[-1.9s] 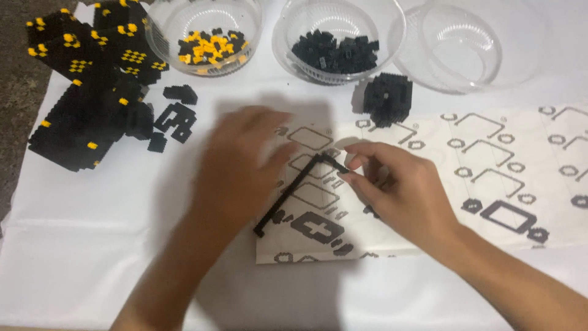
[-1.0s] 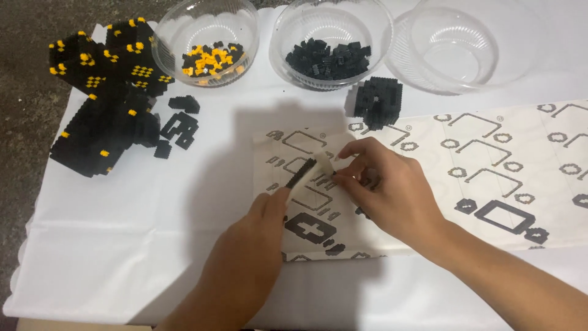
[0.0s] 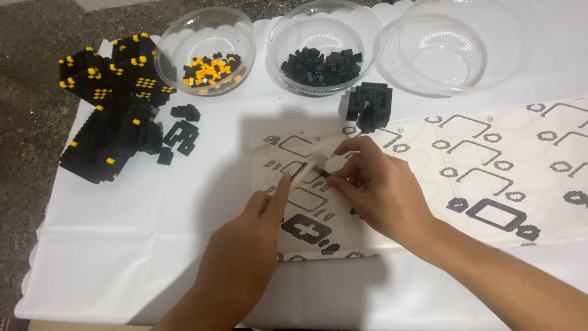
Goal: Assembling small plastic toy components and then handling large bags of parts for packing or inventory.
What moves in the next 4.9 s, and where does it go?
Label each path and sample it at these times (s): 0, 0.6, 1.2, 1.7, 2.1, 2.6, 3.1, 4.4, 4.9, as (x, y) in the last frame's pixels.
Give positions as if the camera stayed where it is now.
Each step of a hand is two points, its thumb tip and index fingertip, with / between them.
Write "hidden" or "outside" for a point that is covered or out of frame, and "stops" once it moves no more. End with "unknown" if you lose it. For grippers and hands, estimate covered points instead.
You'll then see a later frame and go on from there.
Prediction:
small white plastic mallet: (305, 169) (282, 167) (243, 207) (217, 191) (215, 184) (222, 175) stops
L-shaped black brick strip: (300, 172) (292, 183) (289, 178) (294, 176) (296, 177) (305, 171) stops
left hand: (255, 238)/(285, 175) (245, 226)/(267, 174) (214, 276)/(225, 223) (196, 246)/(201, 200) (202, 215)/(202, 191) (271, 163)/(282, 158) (254, 166)/(264, 156) outside outside
right hand: (336, 183)/(341, 158) (335, 182)/(340, 158) (334, 184)/(337, 163) (337, 195)/(346, 144) (330, 188)/(336, 141) (351, 169)/(344, 158) (351, 167)/(343, 150) outside outside

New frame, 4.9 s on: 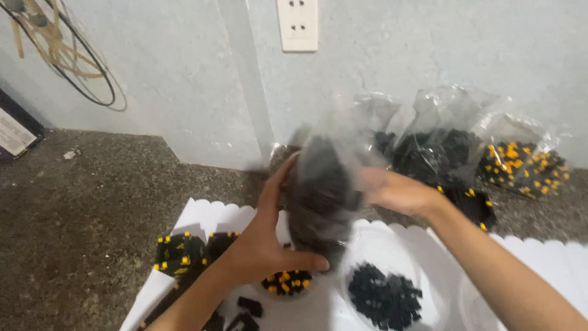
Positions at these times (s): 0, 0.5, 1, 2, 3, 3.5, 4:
large clear bag of black bricks: (322, 193) (503, 283) outside outside outside outside outside
left hand: (325, 263)/(291, 157) outside/(430, 255) outside outside outside outside/(546, 288) outside/(558, 299)
right hand: (362, 208)/(337, 197) (529, 312)/(492, 266) outside outside outside outside outside

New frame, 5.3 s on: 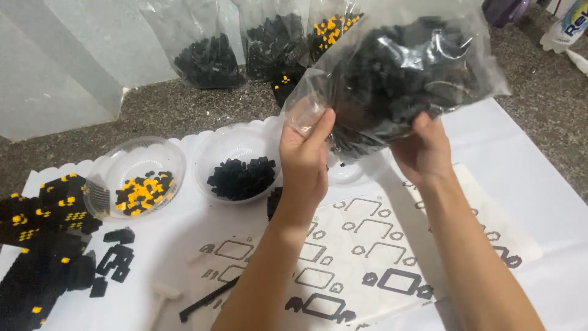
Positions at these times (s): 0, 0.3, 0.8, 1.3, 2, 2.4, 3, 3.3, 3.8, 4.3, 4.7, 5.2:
large clear bag of black bricks: (404, 75) (399, 84) (409, 75) (423, 67) (401, 76) (407, 76) (414, 77) (401, 73) (396, 77) (405, 71) stops
left hand: (335, 115)/(319, 97) (341, 110)/(331, 90) (336, 136)/(328, 118) (336, 139)/(345, 132) (314, 146)/(327, 136) (327, 147)/(337, 137) (312, 155)/(326, 130) (324, 152)/(339, 135) (349, 145)/(338, 139) (343, 141)/(341, 127) (348, 160)/(356, 122) (291, 145)/(357, 119)
right hand: (422, 116)/(397, 80) (449, 85)/(406, 63) (462, 76)/(418, 55) (485, 73)/(441, 40) (448, 83)/(408, 49) (453, 86)/(417, 53) (463, 85)/(428, 50) (456, 80)/(429, 42) (443, 84)/(397, 50) (451, 83)/(408, 49) (452, 86)/(409, 50) (442, 78)/(391, 49)

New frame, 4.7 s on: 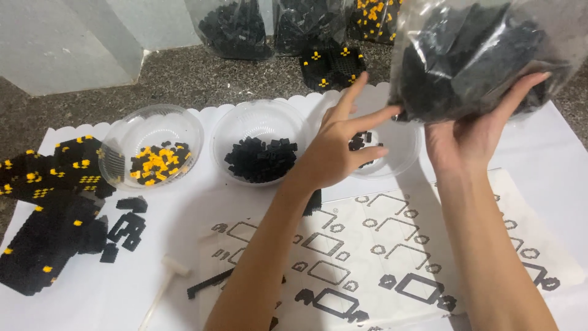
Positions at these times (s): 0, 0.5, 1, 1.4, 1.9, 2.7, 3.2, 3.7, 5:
large clear bag of black bricks: (480, 55) (476, 55) (469, 61) (471, 61) (467, 62) (454, 70) (457, 71) (464, 69) (454, 67)
left hand: (383, 153)/(399, 111) (320, 129)/(402, 107) (333, 119)/(382, 117) (316, 123)/(383, 119) (324, 120)/(398, 112) (320, 140)/(390, 122) (354, 140)/(386, 127) (330, 130)/(376, 120) (328, 137)/(382, 124)
right hand: (538, 78)/(478, 29) (527, 66)/(458, 25) (539, 66)/(473, 22) (535, 67)/(472, 26) (528, 68)/(458, 28) (510, 71)/(444, 35) (515, 72)/(449, 34) (524, 74)/(454, 34) (510, 71)/(436, 40)

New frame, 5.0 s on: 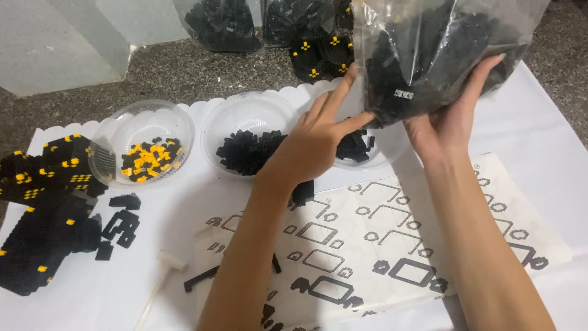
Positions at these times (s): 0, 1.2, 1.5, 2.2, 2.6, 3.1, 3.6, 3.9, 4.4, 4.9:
large clear bag of black bricks: (441, 55) (441, 56) (459, 55) (442, 56) (452, 55) (459, 53) (447, 55) (438, 56) (455, 56) (450, 55)
left hand: (318, 130)/(372, 116) (318, 124)/(365, 119) (330, 117)/(355, 121) (321, 124)/(373, 116) (325, 129)/(358, 124) (351, 131)/(372, 116) (328, 130)/(372, 115) (346, 134)/(360, 129) (348, 142)/(368, 118) (339, 142)/(378, 110)
right hand: (497, 57)/(423, 28) (501, 55)/(429, 25) (520, 56)/(450, 21) (499, 58)/(427, 26) (516, 55)/(441, 23) (520, 58)/(444, 24) (506, 58)/(434, 25) (500, 59)/(431, 26) (515, 59)/(443, 29) (507, 59)/(432, 29)

